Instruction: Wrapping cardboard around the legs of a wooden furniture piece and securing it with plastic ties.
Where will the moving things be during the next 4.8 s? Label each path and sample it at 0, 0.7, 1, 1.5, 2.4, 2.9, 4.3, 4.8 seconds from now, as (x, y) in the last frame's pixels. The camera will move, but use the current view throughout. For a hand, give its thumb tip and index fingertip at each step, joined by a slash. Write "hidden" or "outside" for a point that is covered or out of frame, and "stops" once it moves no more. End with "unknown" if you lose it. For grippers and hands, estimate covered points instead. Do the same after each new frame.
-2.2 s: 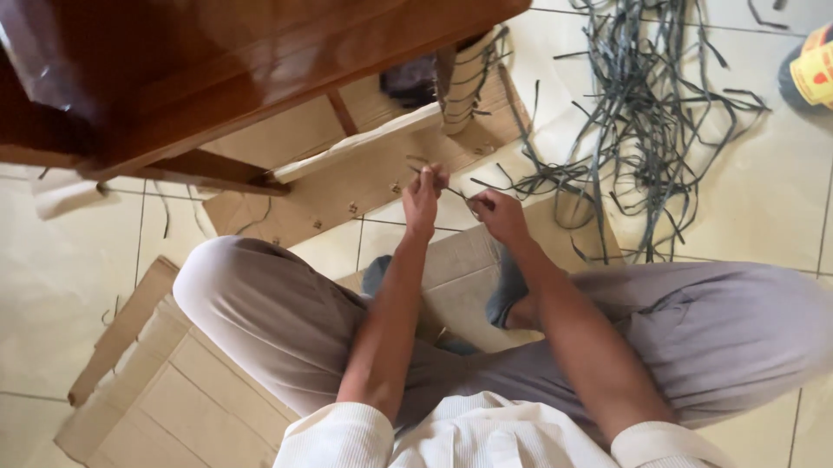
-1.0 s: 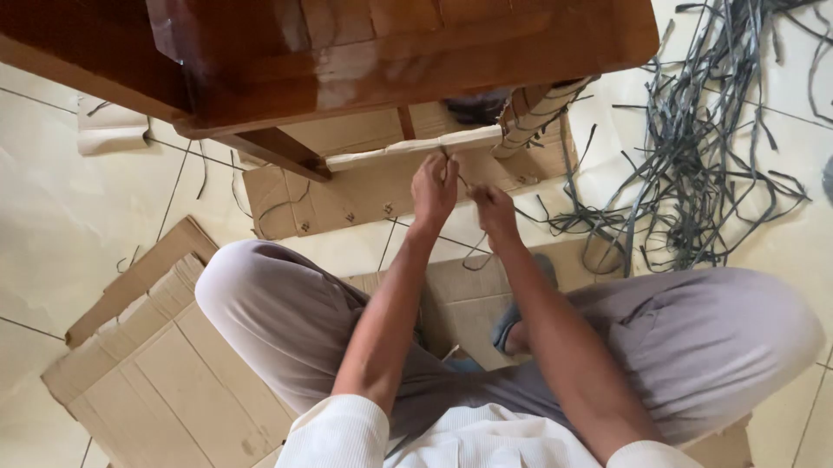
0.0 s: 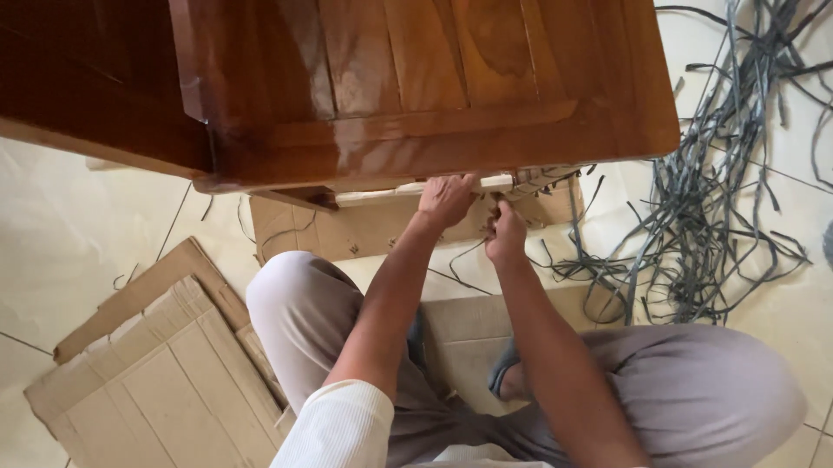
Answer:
dark grey plastic tie strip: (492, 202) (481, 210) (480, 214) (478, 220) (488, 201) (488, 185) (492, 166) (492, 164)
left hand: (473, 198)/(467, 189) (480, 174)/(470, 183) (480, 174)/(472, 184) (480, 174)/(474, 183) (473, 175)/(470, 176) (482, 171)/(478, 166) (486, 174)/(485, 166) (489, 177)/(487, 172)
right hand: (502, 201)/(497, 209) (498, 173)/(495, 199) (495, 176)/(494, 200) (489, 181)/(489, 204) (490, 178)/(481, 194) (491, 169)/(483, 190) (499, 172)/(494, 173) (501, 168)/(497, 170)

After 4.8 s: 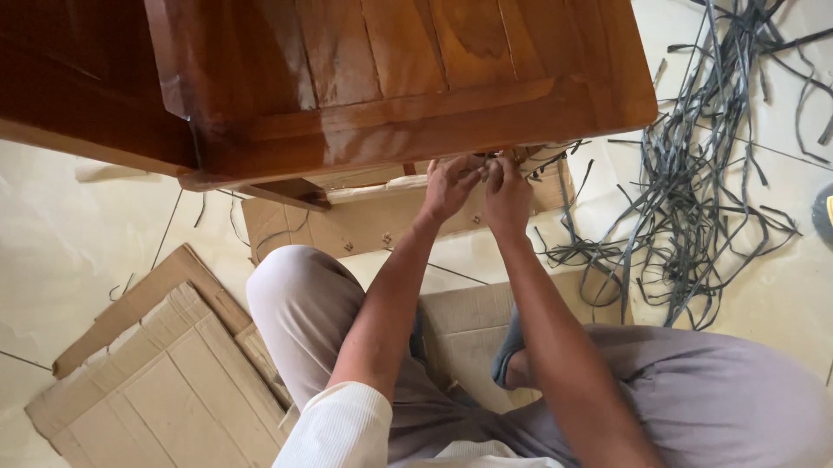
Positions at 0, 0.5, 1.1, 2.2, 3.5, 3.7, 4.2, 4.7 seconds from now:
dark grey plastic tie strip: (487, 161) (478, 171) (497, 184) (493, 182) stops
right hand: (496, 165)/(492, 167) (491, 160)/(487, 156) (507, 194)/(498, 189) (486, 202)/(488, 208) (504, 199)/(504, 193) (502, 192)/(505, 177) (481, 194)/(504, 180) (507, 196)/(526, 198)

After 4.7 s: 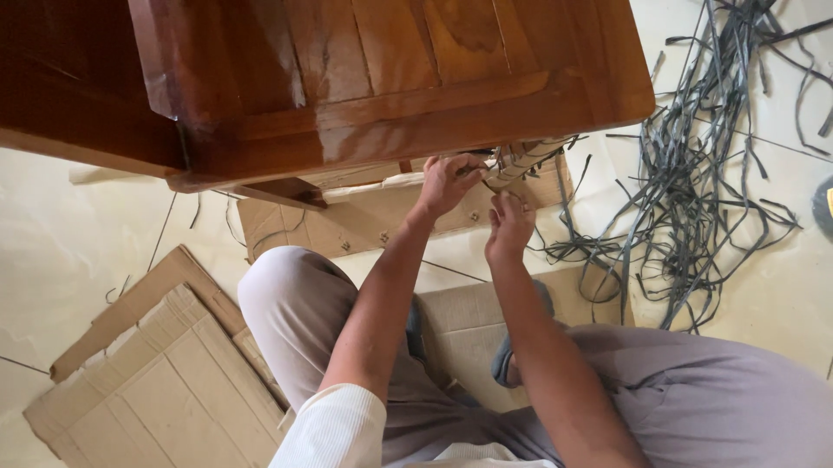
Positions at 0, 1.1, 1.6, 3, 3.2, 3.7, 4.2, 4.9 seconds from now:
left hand: (482, 176)/(484, 168) (484, 177)/(486, 169) (487, 181)/(490, 171) (486, 183)/(491, 175) (486, 177)/(489, 168) (491, 177)/(489, 170) (467, 159)/(466, 145) (460, 158)/(457, 166)
right hand: (505, 192)/(524, 193) (483, 190)/(489, 184) (483, 182)/(483, 182) (486, 190)/(490, 185) (491, 185)/(490, 189) (501, 173)/(494, 179) (497, 185)/(494, 191) (492, 191)/(490, 199)

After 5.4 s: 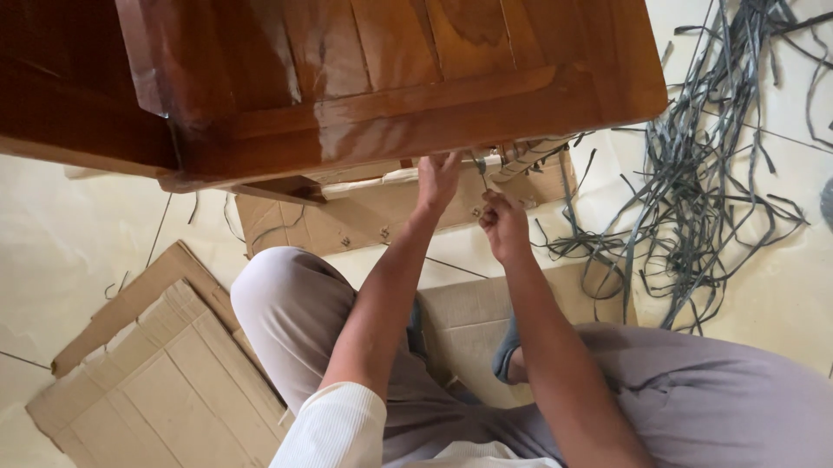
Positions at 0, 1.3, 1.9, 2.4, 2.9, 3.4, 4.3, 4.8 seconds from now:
left hand: (461, 149)/(463, 153) (479, 172)/(478, 164) (477, 170)/(478, 161) (475, 171)/(476, 162) (475, 172)/(473, 160) (472, 171)/(475, 164) (478, 162)/(469, 161) (471, 157)/(465, 159)
right hand: (488, 192)/(490, 196) (489, 167)/(488, 170) (485, 170)/(482, 162) (481, 173)/(479, 166) (481, 174)/(479, 168) (487, 170)/(489, 169) (482, 175)/(480, 167) (480, 186)/(480, 190)

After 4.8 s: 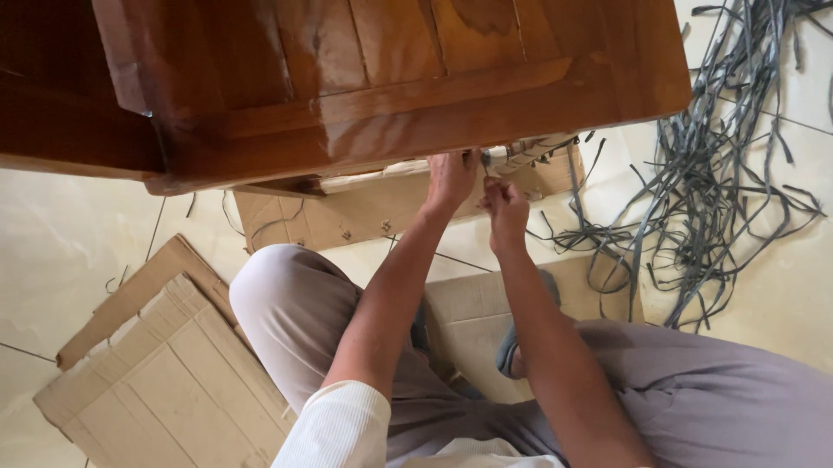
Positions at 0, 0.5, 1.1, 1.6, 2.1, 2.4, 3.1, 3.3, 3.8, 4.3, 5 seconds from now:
dark grey plastic tie strip: (485, 161) (490, 164) (491, 158) (485, 116) stops
dark grey plastic tie strip: hidden hidden hidden hidden hidden (655, 278) (554, 231) (534, 230) (489, 238) (445, 203) (431, 203)
left hand: (479, 151)/(473, 153) (485, 152)/(478, 148) (494, 163)/(484, 147) (543, 234)/(532, 191) (558, 293)/(565, 280) (557, 286)/(561, 272) (534, 210)/(555, 222) (524, 201)/(534, 208) (481, 180)/(491, 189) (452, 176)/(445, 164) (427, 184)/(426, 180)
right hand: (488, 181)/(488, 184) (490, 198)/(490, 200) (523, 222)/(522, 224) (590, 255)/(589, 256) (654, 284)/(660, 283) (638, 285)/(649, 280) (542, 255)/(544, 253) (523, 256)/(536, 271) (492, 265)/(505, 270) (452, 171)/(448, 147) (432, 166)/(413, 158)

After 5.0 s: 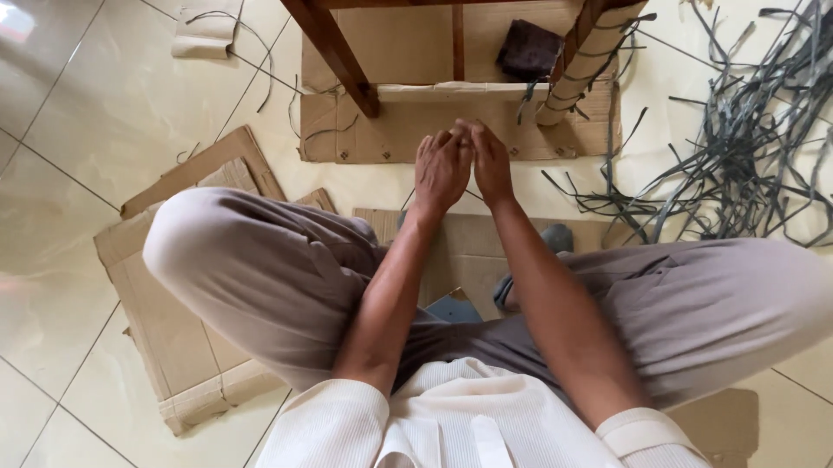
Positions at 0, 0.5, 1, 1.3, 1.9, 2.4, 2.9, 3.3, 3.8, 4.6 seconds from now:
dark grey plastic tie strip: (466, 162) (462, 166) (463, 161) (469, 151) (479, 160) (472, 159) (468, 155) (469, 151) (476, 134) (474, 128)
left hand: (466, 145)/(464, 145) (449, 124)/(463, 116) (437, 97)/(455, 96) (455, 85)/(468, 92) (476, 121)/(473, 113) (473, 112)/(469, 109) (476, 105)/(468, 106) (480, 103)/(472, 103) (471, 100)/(470, 102) (475, 106)/(474, 103)
right hand: (473, 124)/(457, 121) (469, 128)/(460, 128) (467, 135)/(458, 137) (473, 149)/(471, 159) (484, 132)/(487, 143) (482, 134)/(487, 140) (475, 133)/(482, 137) (475, 130)/(481, 133) (480, 136)/(477, 134) (477, 137)/(474, 126)

